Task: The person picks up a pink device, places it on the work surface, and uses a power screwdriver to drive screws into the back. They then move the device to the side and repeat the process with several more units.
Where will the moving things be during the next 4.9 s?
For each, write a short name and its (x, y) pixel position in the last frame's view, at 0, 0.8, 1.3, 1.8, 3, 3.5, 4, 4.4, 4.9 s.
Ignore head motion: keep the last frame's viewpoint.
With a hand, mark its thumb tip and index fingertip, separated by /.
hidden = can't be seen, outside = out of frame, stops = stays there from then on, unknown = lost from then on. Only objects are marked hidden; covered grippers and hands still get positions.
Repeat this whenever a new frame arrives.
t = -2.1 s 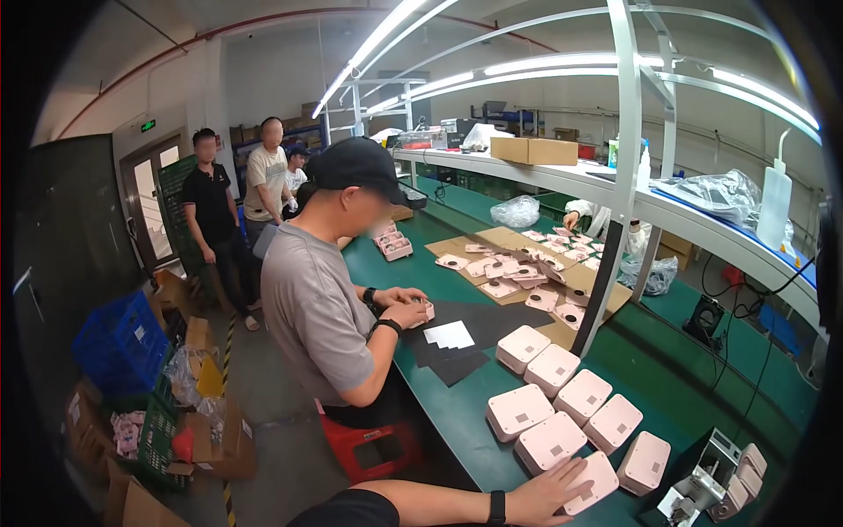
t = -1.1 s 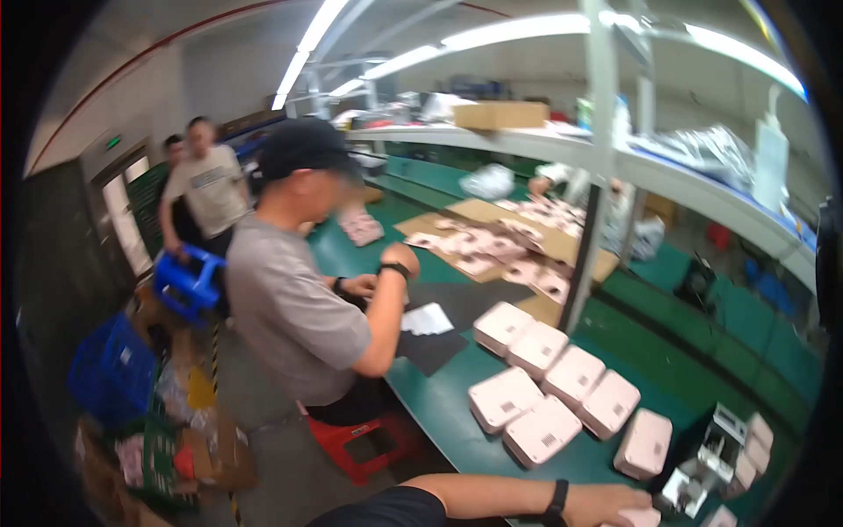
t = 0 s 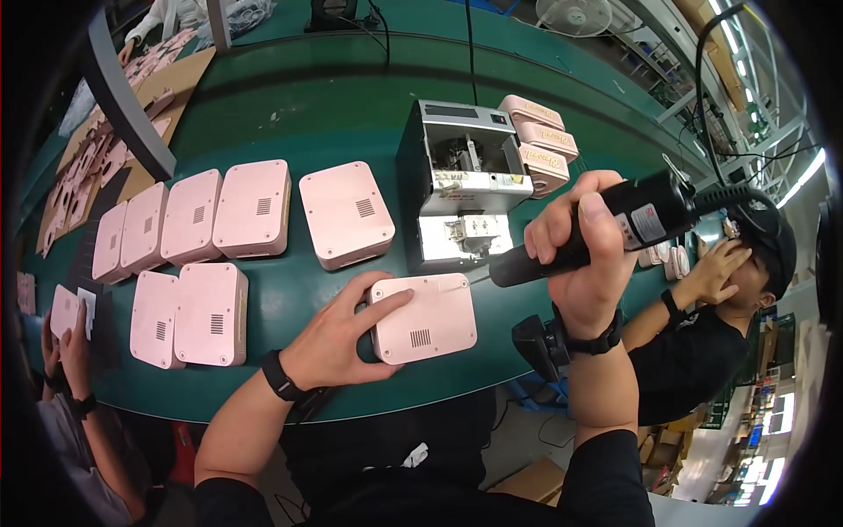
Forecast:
black power screwdriver: (609, 227) (584, 241) (601, 200) (590, 226) (620, 208) (592, 241) (557, 250) (568, 248) (596, 201)
pink square device: (424, 318) (425, 320) (424, 320) (424, 319) (448, 322) (470, 320) (467, 323) (467, 319) (459, 314)
left hand: (394, 363)/(411, 297) (395, 365)/(413, 301) (394, 364)/(416, 298) (397, 364)/(418, 298) (418, 366)/(441, 302) (439, 362)/(465, 298) (438, 362)/(462, 303) (438, 360)/(464, 299) (428, 357)/(456, 294)
right hand: (585, 198)/(576, 196) (563, 222)/(555, 214) (602, 163)/(586, 163) (592, 190)/(571, 183) (601, 174)/(593, 167) (584, 219)/(567, 200) (517, 247)/(521, 221) (557, 241)/(550, 214) (587, 169)/(577, 168)

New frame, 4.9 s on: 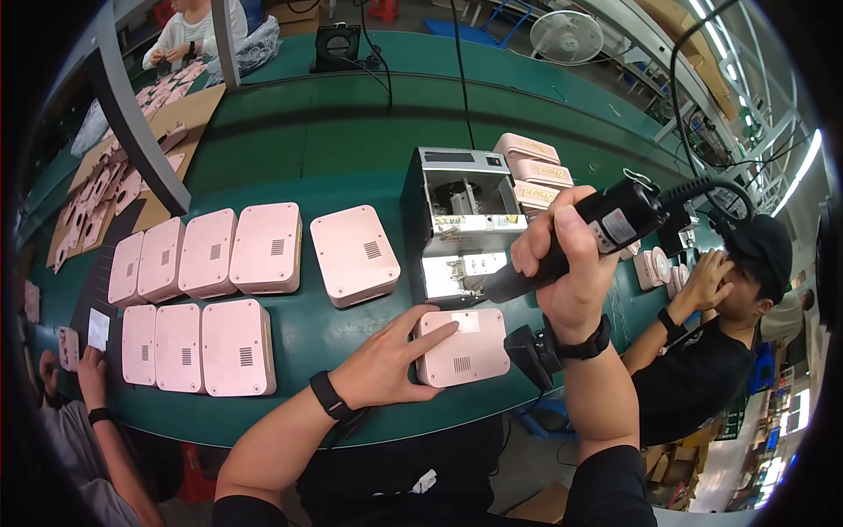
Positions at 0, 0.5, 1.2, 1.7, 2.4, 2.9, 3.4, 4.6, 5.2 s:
black power screwdriver: (582, 237) (623, 292) (619, 348) (618, 345) (612, 305) (602, 377) (596, 385) (613, 373) (596, 377)
left hand: (433, 387)/(458, 327) (433, 392)/(459, 330) (430, 389)/(457, 328) (431, 386)/(457, 325) (430, 386)/(454, 325) (431, 386)/(455, 327) (430, 386)/(456, 326) (448, 388)/(468, 365) (435, 387)/(452, 318)
right hand: (573, 209)/(565, 207) (615, 266)/(598, 261) (615, 339)/(606, 322) (613, 339)/(604, 319) (621, 276)/(597, 267) (599, 382)/(593, 339) (580, 392)/(581, 347) (606, 374)/(597, 334) (583, 380)/(578, 343)

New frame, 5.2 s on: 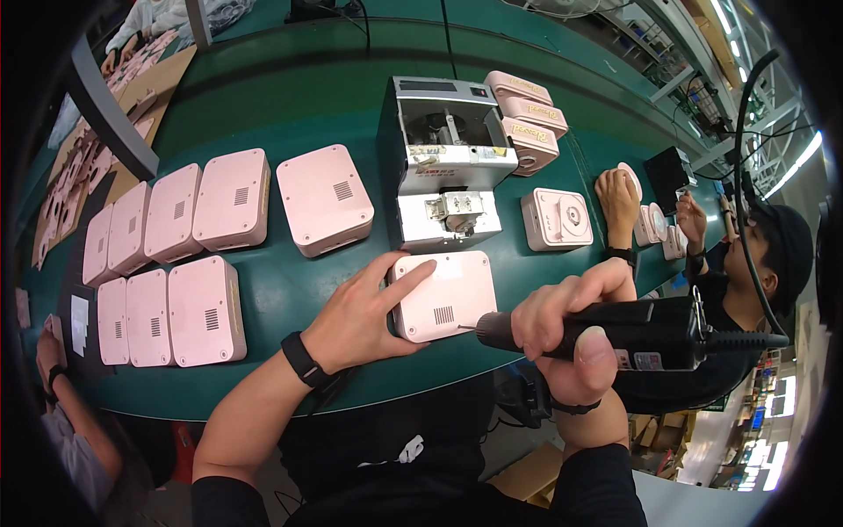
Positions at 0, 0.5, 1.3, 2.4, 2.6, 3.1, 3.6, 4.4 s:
black power screwdriver: (603, 333) (592, 342) (600, 195) (526, 333) (563, 347) hidden hidden (654, 423)
pink square device: (444, 296) (441, 295) (439, 296) (424, 290) (455, 308) hidden hidden (432, 322)
left hand: (417, 344)/(432, 265) (416, 341)/(435, 265) (421, 341)/(434, 266) (425, 335)/(433, 259) (470, 339)/(478, 280) (450, 329)/(448, 256) (446, 320)/(447, 253) (408, 309)/(385, 264)
right hand: (588, 337)/(579, 291) (577, 351)/(572, 303) (597, 147)/(578, 150) (520, 348)/(517, 278) (570, 339)/(562, 311) (526, 301)/(519, 282) (619, 313)/(601, 274) (642, 439)/(634, 393)

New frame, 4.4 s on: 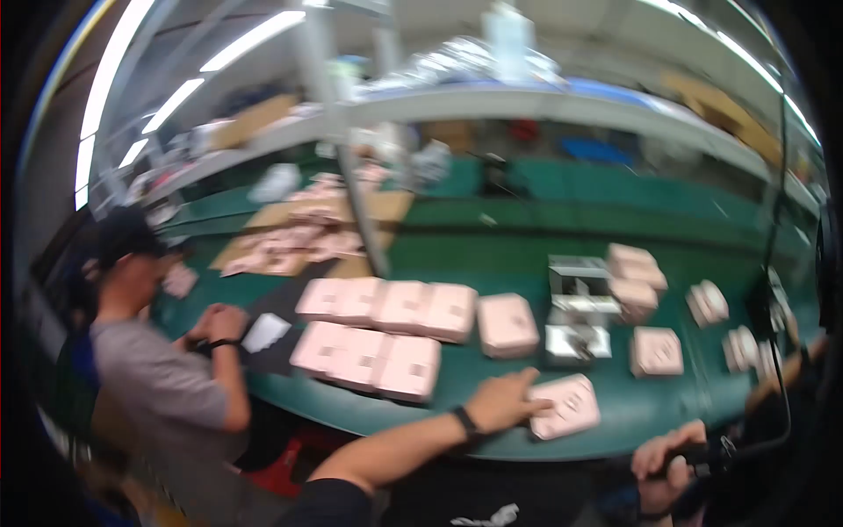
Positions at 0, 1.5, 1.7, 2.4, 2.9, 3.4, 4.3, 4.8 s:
black power screwdriver: (692, 458) (667, 405) (660, 383) (650, 291) (646, 313) (640, 327) (640, 309) (622, 320)
pink square device: (562, 406) (640, 379) (640, 379) (640, 379) (640, 379) hidden hidden hidden
pink square device: (410, 368) (476, 400) (542, 418) (554, 389) stops
left hand: (548, 403)/(540, 377) (468, 432)/(474, 390) (523, 454)/(551, 418) (526, 424)/(553, 378) (523, 424)/(550, 383) (525, 424)/(550, 385) (533, 429)/(555, 384) (532, 429)/(556, 384)
right hand: (678, 463)/(679, 442) (655, 396)/(665, 385) (648, 374)/(659, 363) (636, 275)/(638, 278) (630, 300)/(633, 301) (627, 316)/(630, 315) (633, 293)/(630, 291) (610, 311)/(613, 312)

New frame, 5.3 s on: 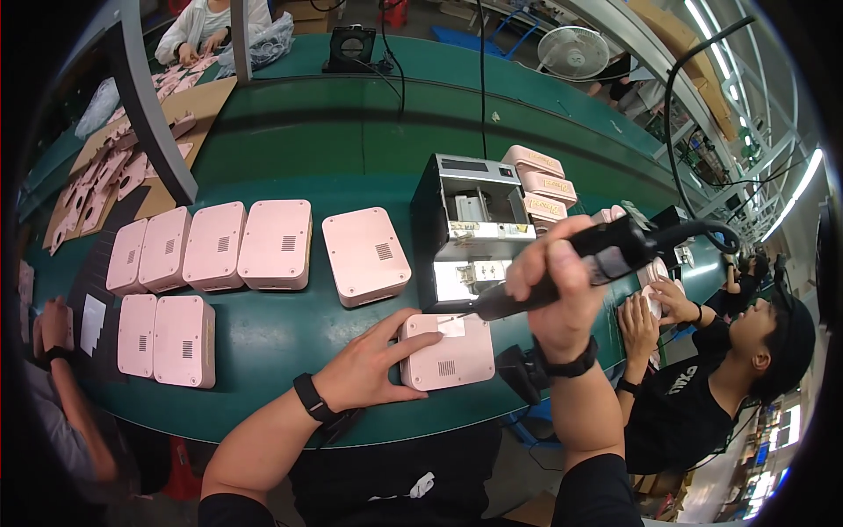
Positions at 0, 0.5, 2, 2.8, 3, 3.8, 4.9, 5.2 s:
black power screwdriver: (569, 270) (584, 249) (473, 275) (612, 259) (606, 240) (560, 364) (612, 269) (588, 253)
right hand: (562, 246)/(558, 239) (584, 218)/(572, 218) (421, 287)/(432, 267) (594, 233)/(590, 222) (597, 207)/(591, 204) (549, 370)/(532, 326) (621, 243)/(607, 232) (593, 223)/(579, 221)

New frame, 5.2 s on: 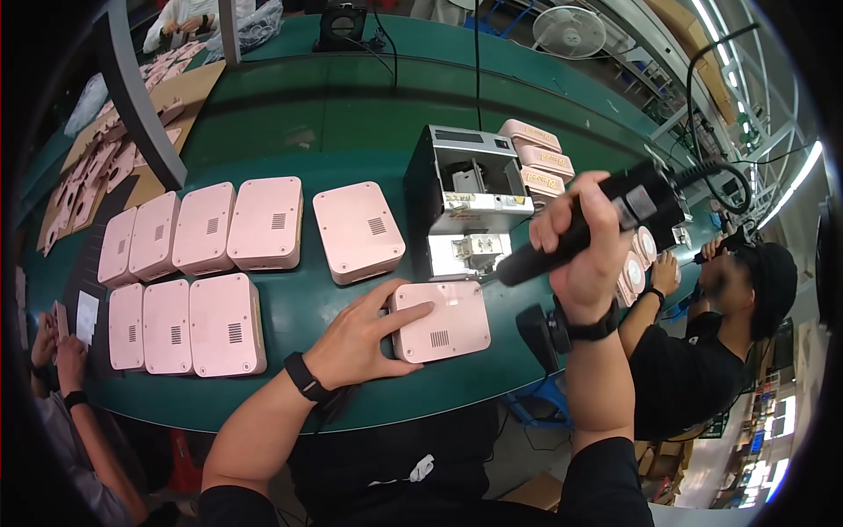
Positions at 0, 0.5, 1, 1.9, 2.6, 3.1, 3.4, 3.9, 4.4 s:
black power screwdriver: (593, 224) (609, 326) (592, 337) (585, 345) (609, 303) (617, 267) (623, 320) (607, 330) (687, 417)
pink square device: (440, 320) (442, 321) (443, 320) (443, 322) (442, 324) (440, 323) (442, 322) (442, 321) (493, 337)
left hand: (412, 364)/(431, 309) (426, 363)/(439, 315) (425, 346)/(429, 336) (422, 368)/(437, 302) (416, 367)/(436, 310) (415, 368)/(434, 311) (415, 366)/(436, 308) (414, 364)/(436, 308) (472, 342)/(458, 310)
right hand: (598, 192)/(583, 191) (648, 317)/(613, 289) (634, 342)/(604, 295) (585, 343)/(575, 309) (627, 292)/(602, 268) (625, 239)/(604, 230) (634, 310)/(617, 289) (596, 320)/(589, 302) (659, 446)/(668, 399)

